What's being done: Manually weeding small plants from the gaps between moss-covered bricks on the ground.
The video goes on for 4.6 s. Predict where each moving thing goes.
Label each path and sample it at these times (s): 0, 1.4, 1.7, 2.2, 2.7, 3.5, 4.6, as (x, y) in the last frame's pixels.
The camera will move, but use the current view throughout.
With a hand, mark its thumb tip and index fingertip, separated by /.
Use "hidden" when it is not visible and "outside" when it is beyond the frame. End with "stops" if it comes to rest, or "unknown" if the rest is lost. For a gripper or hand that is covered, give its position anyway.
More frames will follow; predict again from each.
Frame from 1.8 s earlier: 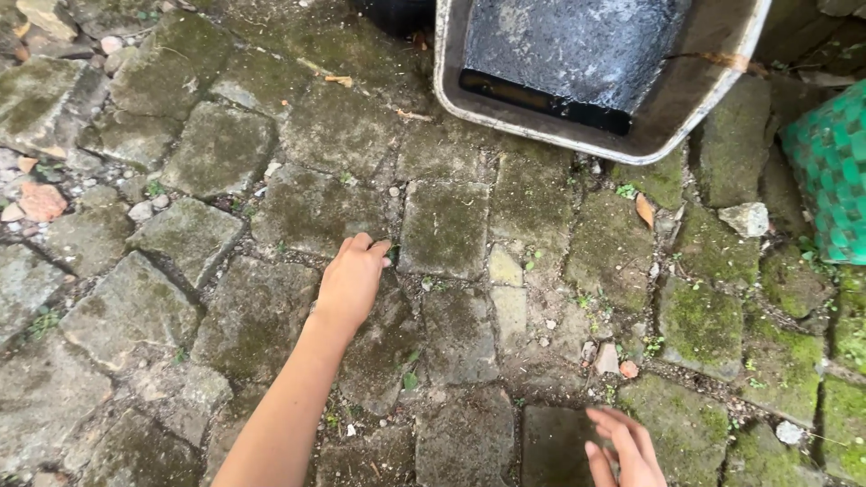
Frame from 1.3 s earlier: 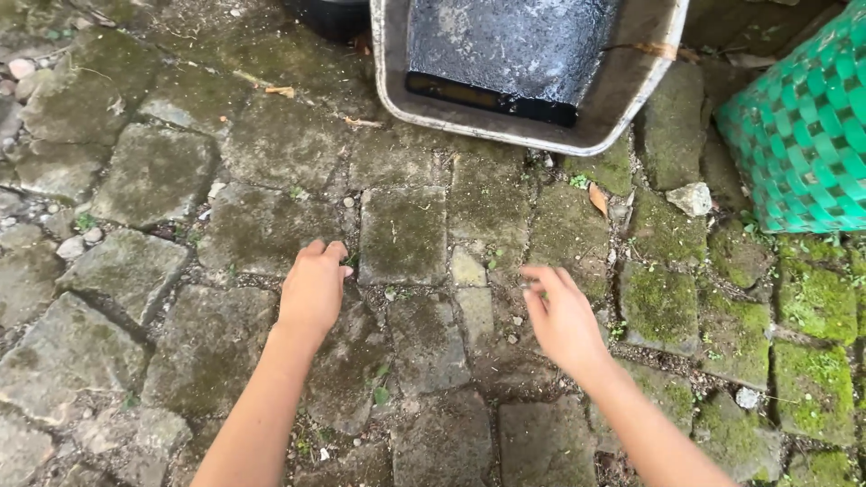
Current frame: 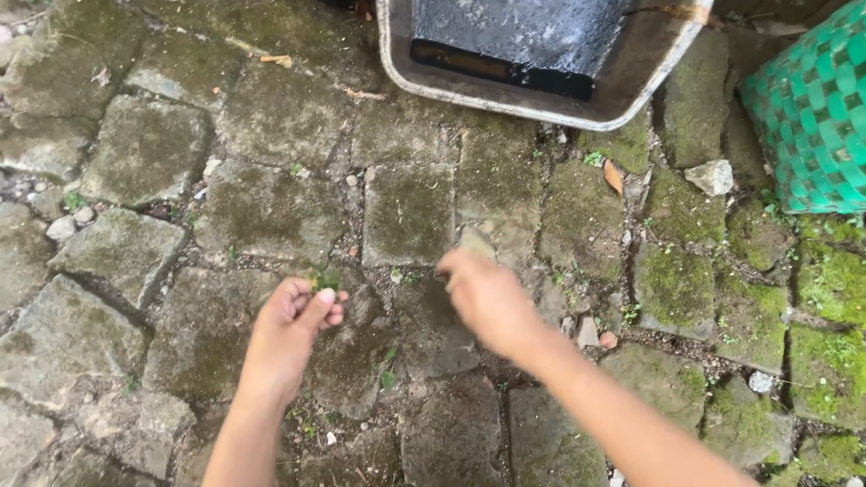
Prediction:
small bunch of green weeds: (322, 280) (342, 312) (379, 285) (564, 272) (786, 341) outside hidden
left hand: (327, 294)/(331, 292) (347, 322)/(349, 321) (383, 299)/(382, 297) (565, 287)/(563, 287) (791, 363)/(777, 352) outside outside
right hand: (456, 284)/(448, 278) (419, 350)/(400, 348) (446, 300)/(447, 294) (624, 307)/(617, 310) outside outside outside

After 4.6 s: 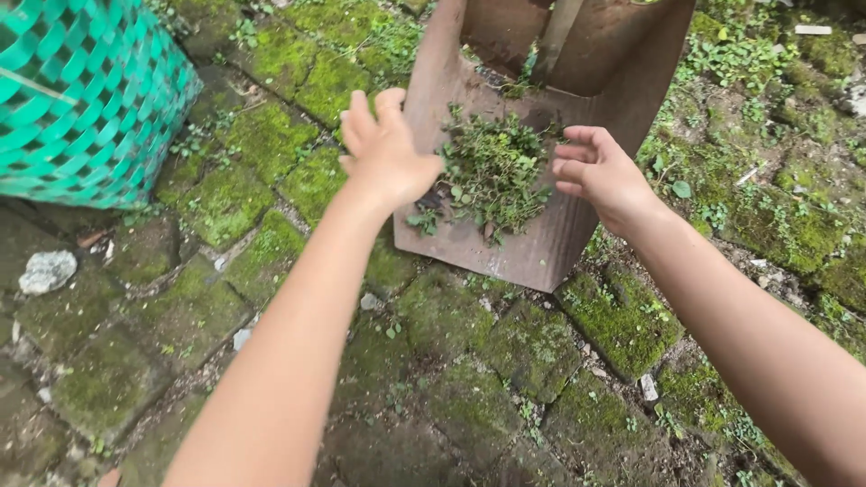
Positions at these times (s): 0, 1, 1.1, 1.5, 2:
left hand: (428, 168)/(397, 103) outside/(209, 466) outside/(216, 466) stops
right hand: (559, 165)/(564, 139) (380, 326)/(374, 322) (376, 325)/(377, 320) (380, 316)/(381, 310) (400, 319)/(402, 314)

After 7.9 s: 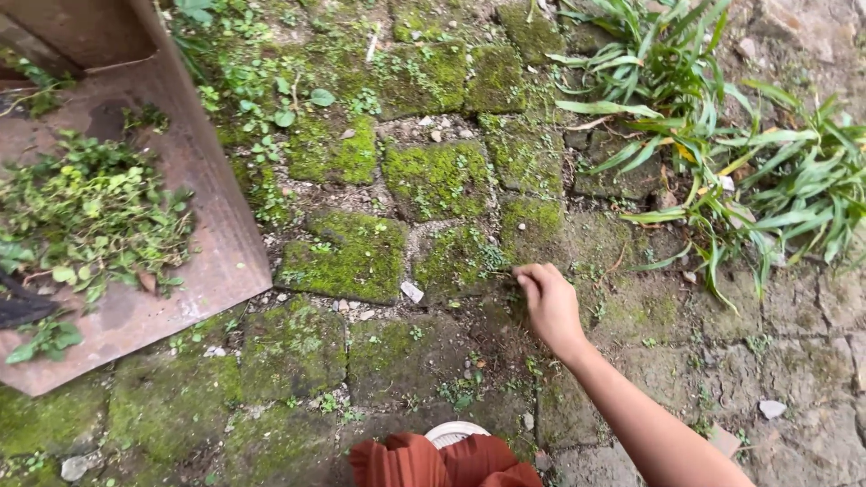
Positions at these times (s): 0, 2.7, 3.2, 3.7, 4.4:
small weed tuft with soil: (494, 258) (485, 249) (495, 249) (479, 244) (492, 210)
right hand: (523, 276)/(522, 272) (497, 260)/(501, 253) (502, 256)/(505, 255) (483, 258)/(488, 250) (500, 215)/(506, 216)

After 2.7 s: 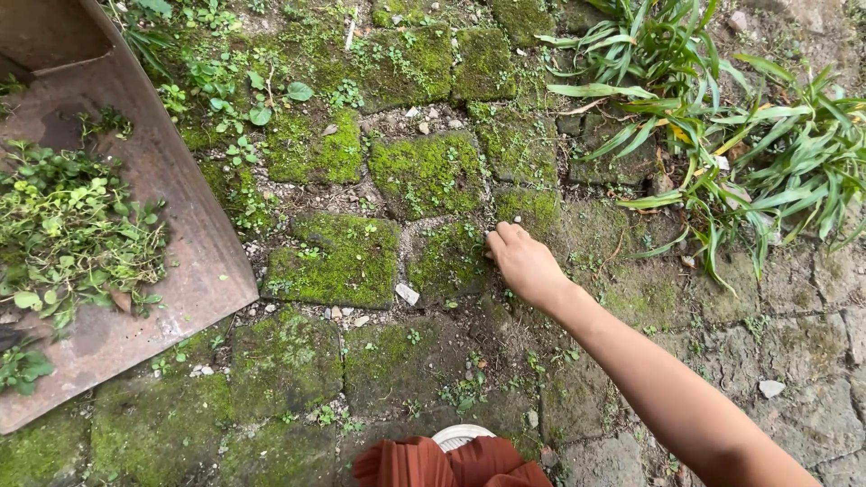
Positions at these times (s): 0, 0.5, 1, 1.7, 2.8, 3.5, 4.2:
small weed tuft with soil: (483, 243) (493, 244) (476, 240) (489, 205) (501, 247) (42, 232) hidden
right hand: (495, 255)/(499, 248) (501, 251)/(503, 250) (480, 255)/(486, 246) (498, 210)/(504, 211) (510, 259)/(513, 253) (53, 275)/(68, 240) (461, 215)/(455, 204)

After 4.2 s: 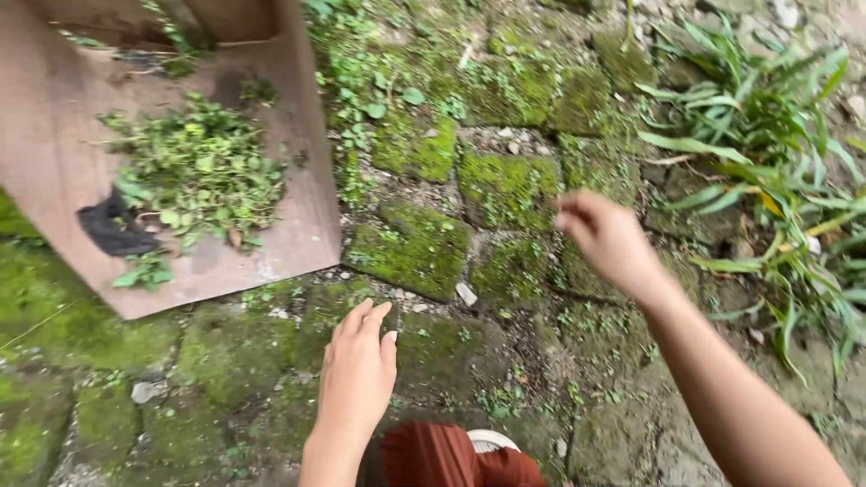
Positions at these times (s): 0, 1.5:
left hand: (391, 334)/(384, 301) (294, 475)/(287, 457)
right hand: (556, 221)/(550, 211) (379, 356)/(382, 352)

